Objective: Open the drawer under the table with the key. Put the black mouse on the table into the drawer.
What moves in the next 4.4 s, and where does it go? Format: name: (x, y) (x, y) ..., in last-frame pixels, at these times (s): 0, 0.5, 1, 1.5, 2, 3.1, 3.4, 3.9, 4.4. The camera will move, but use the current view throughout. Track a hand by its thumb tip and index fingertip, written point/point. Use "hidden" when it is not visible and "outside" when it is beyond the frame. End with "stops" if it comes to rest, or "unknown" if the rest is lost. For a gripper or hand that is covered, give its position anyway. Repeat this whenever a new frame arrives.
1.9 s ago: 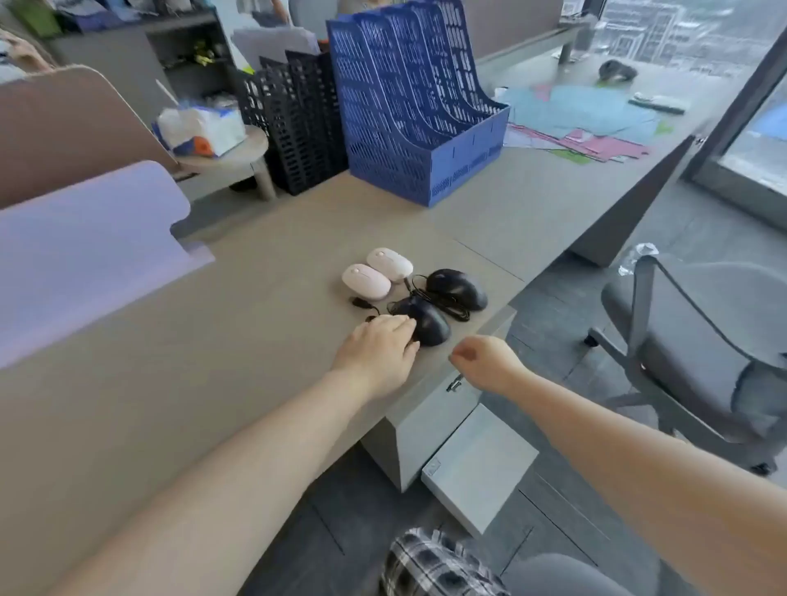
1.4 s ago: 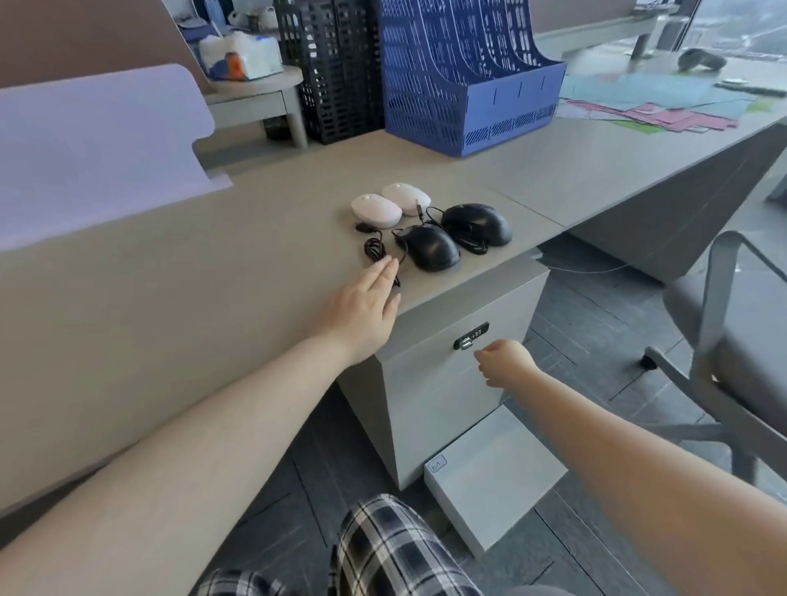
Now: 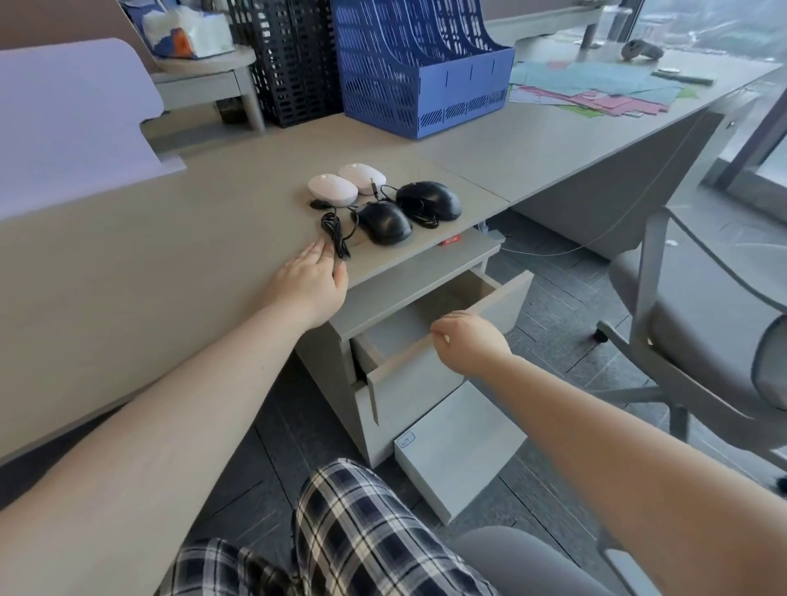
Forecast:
grey cabinet drawer: (430, 344) (462, 375) (480, 394) (491, 396) stops
black wired mouse: (384, 222) (384, 222) (384, 222) (384, 222) (383, 222) (391, 221) (446, 242) (461, 320) (426, 351)
black wired mouse: (428, 202) (428, 202) (428, 202) (428, 202) (428, 202) (436, 215) (477, 238) (486, 315) (473, 337)
small drawer key: (490, 380) (581, 461) stops
left hand: (337, 264)/(327, 242) (337, 271)/(324, 248) (337, 274)/(323, 250) (343, 256)/(322, 245) (392, 218)/(349, 199) (411, 230)/(391, 219) (476, 251)/(445, 235) (490, 327)/(460, 318) (449, 352)/(418, 342)
right hand: (440, 332)/(438, 344) (487, 370)/(511, 386) (540, 412)/(554, 439) (475, 360)/(493, 378) (435, 195)/(449, 182) (433, 228)/(445, 198) (472, 251)/(483, 220) (484, 327)/(491, 308) (473, 351)/(482, 320)

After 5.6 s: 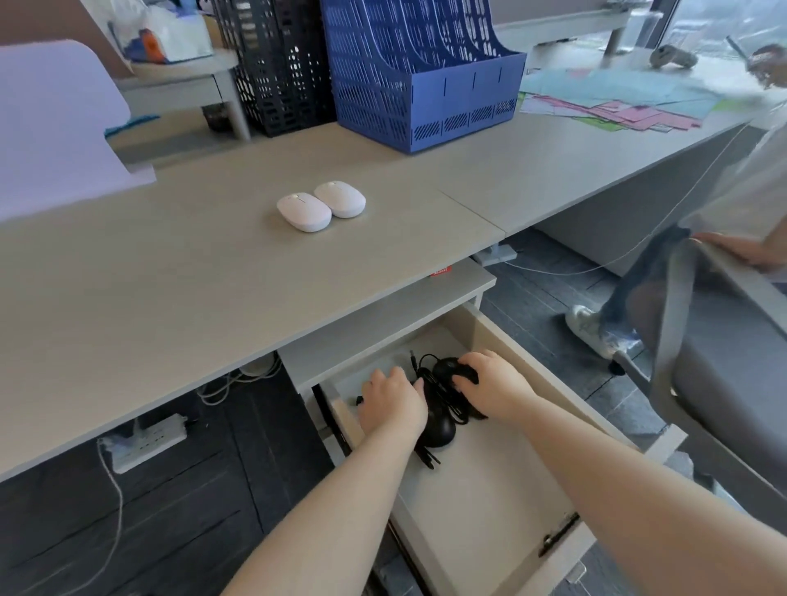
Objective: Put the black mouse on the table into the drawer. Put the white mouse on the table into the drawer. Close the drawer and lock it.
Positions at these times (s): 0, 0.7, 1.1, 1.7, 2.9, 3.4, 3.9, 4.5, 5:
grey cabinet drawer: (486, 467) (486, 467) (486, 467) (486, 467) (486, 467) (486, 467) (486, 467) (465, 444) (424, 404)
black wired mouse: (433, 418) (416, 404) (416, 404) (416, 404) (416, 404) (416, 404) (416, 404) (416, 404) hidden
white wireless mouse: (304, 211) (304, 211) (304, 207) (323, 224) (476, 466) (481, 473) (466, 488) stops
white wireless mouse: (341, 198) (341, 198) (336, 195) (358, 206) (496, 433) (495, 439) (496, 446) stops
left hand: (417, 374)/(397, 381) (322, 234)/(293, 225) (333, 217)/(278, 187) (368, 240)/(309, 212) (513, 496)/(453, 436) (511, 511)/(451, 433) (485, 418)/(455, 398) (370, 283)/(340, 246) (370, 262)/(352, 237)
right hand: (456, 374)/(457, 363) (381, 235)/(393, 219) (332, 202)/(354, 173) (356, 222)/(376, 201) (501, 452)/(512, 435) (499, 466)/(512, 430) (527, 415)/(530, 416) (592, 430)/(613, 396) (521, 358)/(546, 350)

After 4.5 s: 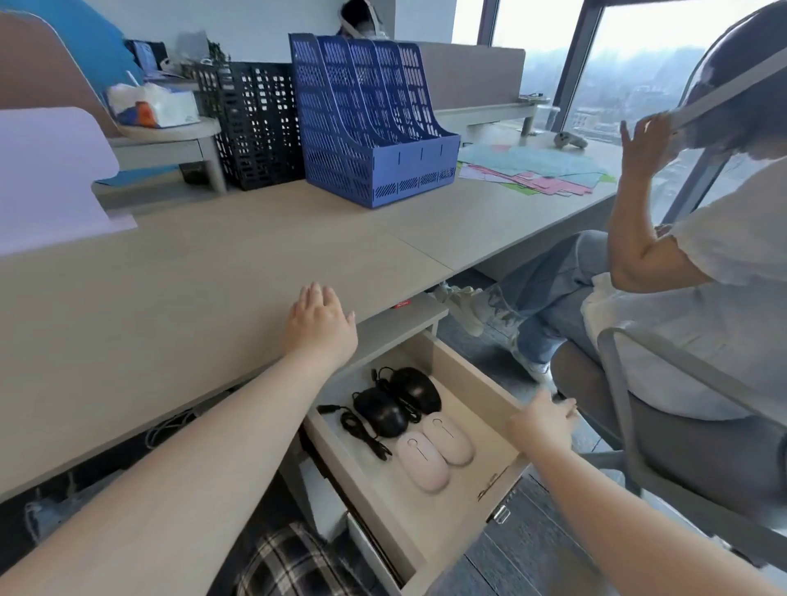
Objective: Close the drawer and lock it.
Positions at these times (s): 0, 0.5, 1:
grey cabinet drawer: (430, 455) (393, 424) (382, 389)
left hand: (349, 311)/(321, 283) (347, 295)/(329, 275) (349, 284)/(335, 263)
right hand: (531, 425)/(545, 398) (473, 373)/(492, 366) (423, 355)/(420, 349)

